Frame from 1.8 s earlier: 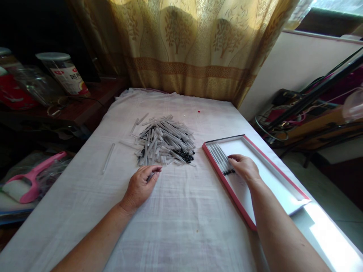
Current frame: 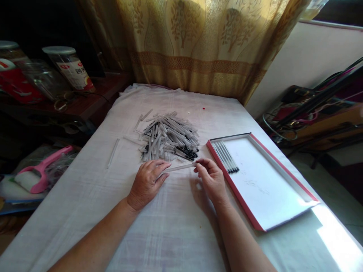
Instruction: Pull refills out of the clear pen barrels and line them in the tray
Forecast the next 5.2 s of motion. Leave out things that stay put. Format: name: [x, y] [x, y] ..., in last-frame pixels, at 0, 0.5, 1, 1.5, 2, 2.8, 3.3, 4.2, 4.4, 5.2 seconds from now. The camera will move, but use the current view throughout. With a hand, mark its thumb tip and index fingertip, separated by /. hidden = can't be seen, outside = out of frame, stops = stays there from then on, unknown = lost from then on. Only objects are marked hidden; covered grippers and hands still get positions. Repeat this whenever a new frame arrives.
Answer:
clear pen barrel: [179, 168] [172, 162] [170, 161] [171, 162] [177, 166] [163, 164] [169, 166] [173, 169] stops
thin black ink refill: hidden [196, 159] [208, 159] [207, 159] [181, 166] hidden hidden hidden hidden hidden
small black pen tip: hidden hidden hidden hidden hidden [195, 158] [192, 165] [186, 169] stops
left hand: [168, 173]/[171, 165] [162, 169]/[164, 164] [158, 166]/[161, 161] [157, 166]/[161, 162] [164, 172]/[165, 169] [160, 167]/[163, 164] [161, 169]/[165, 166] [164, 171]/[168, 168] stops
right hand: [198, 163]/[196, 162] [200, 165]/[199, 163] [221, 157]/[218, 158] [226, 155]/[226, 158] [196, 164]/[193, 162] [198, 162]/[194, 158] [192, 165]/[190, 164] [188, 169]/[184, 169] [187, 168]/[186, 177] [188, 171]/[186, 172]

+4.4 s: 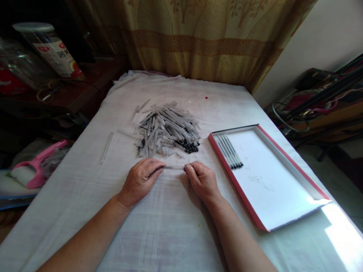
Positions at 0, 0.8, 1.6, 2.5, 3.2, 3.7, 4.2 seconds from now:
clear pen barrel: [171, 168] [172, 167] [172, 163] [175, 164] [174, 165] [179, 160] [180, 161]
small black pen tip: [185, 168] [186, 166] [190, 163] [192, 162] [192, 165] [194, 162] [195, 162]
left hand: [161, 169]/[165, 165] [161, 168]/[165, 165] [160, 166]/[158, 162] [159, 165]/[158, 169] [161, 167]/[159, 166] [158, 155]/[163, 150] [159, 154]/[161, 151]
right hand: [186, 165]/[184, 174] [187, 168]/[185, 168] [191, 166]/[188, 164] [193, 164]/[191, 162] [192, 163]/[189, 159] [194, 163]/[191, 164] [196, 162]/[192, 162]

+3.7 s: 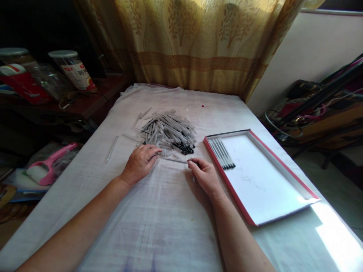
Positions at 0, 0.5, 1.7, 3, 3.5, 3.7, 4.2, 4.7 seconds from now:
clear pen barrel: [175, 160] [176, 160] [173, 169] [223, 143] [229, 151] stops
small black pen tip: [189, 162] [190, 162] [186, 170] [238, 149] hidden hidden hidden [236, 165]
left hand: [157, 155]/[162, 151] [158, 155]/[160, 152] [160, 170]/[163, 167] [158, 169]/[162, 161] [158, 169]/[163, 163] stops
right hand: [189, 162]/[186, 163] [190, 161]/[187, 162] [183, 173]/[179, 171] [229, 147]/[227, 144] [234, 154]/[233, 154] [233, 155]/[230, 152] [230, 149]/[230, 147] [185, 142]/[186, 141]

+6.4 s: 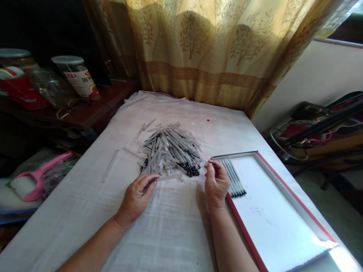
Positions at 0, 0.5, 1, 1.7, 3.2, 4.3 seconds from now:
clear pen barrel: [165, 178] [164, 177] [167, 178] [167, 177] [173, 182] [174, 185]
thin black ink refill: [201, 161] [205, 177] [199, 177] hidden hidden hidden
left hand: [155, 182]/[159, 177] [155, 180]/[159, 176] [156, 180]/[161, 177] [159, 182]/[162, 178] [161, 185]/[165, 181] [162, 187]/[166, 183]
right hand: [211, 163]/[208, 162] [227, 177]/[224, 178] [219, 176]/[216, 176] [204, 177]/[201, 170] [190, 183]/[187, 180] [190, 185]/[187, 189]

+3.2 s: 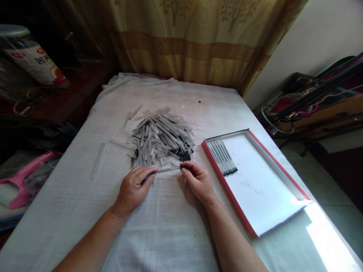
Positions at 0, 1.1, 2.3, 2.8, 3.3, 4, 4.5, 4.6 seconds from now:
clear pen barrel: [165, 170] [166, 173] [167, 171] [170, 172] [168, 171] [167, 172] [174, 165] [174, 164]
small black pen tip: [181, 167] [182, 172] [183, 170] [187, 168] [185, 167] [184, 169] [191, 165] [191, 164]
left hand: [153, 175]/[158, 170] [154, 176]/[159, 172] [156, 178]/[158, 170] [157, 178]/[156, 175] [156, 175]/[155, 174] [160, 177]/[157, 175] [156, 153]/[150, 152] [156, 151]/[151, 152]
right hand: [182, 169]/[179, 166] [182, 171]/[180, 175] [184, 170]/[182, 169] [186, 168]/[184, 168] [185, 166]/[184, 170] [183, 169]/[180, 164] [192, 163]/[190, 162] [193, 163]/[191, 161]

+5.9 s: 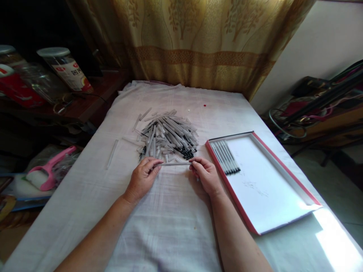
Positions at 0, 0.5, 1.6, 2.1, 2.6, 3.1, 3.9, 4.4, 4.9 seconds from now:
clear pen barrel: [175, 164] [177, 172] [235, 143] [233, 154] stops
small black pen tip: [191, 163] [191, 173] hidden hidden hidden [243, 168] stops
clear pen barrel: hidden hidden hidden hidden hidden [178, 151] [181, 159] [171, 167] [164, 164]
left hand: [159, 166]/[163, 163] [166, 174]/[168, 172] [163, 170]/[164, 161] [163, 170]/[166, 163] [163, 170]/[165, 164] [162, 169]/[166, 165] [162, 170]/[162, 158] [162, 170]/[163, 167] [160, 167]/[161, 163]
right hand: [191, 162]/[188, 162] [188, 174]/[184, 175] [244, 150]/[242, 148] [239, 159]/[236, 158] [222, 150]/[218, 148] [184, 157]/[184, 156] [196, 161]/[196, 159] [186, 169]/[185, 166] [188, 164]/[185, 158]

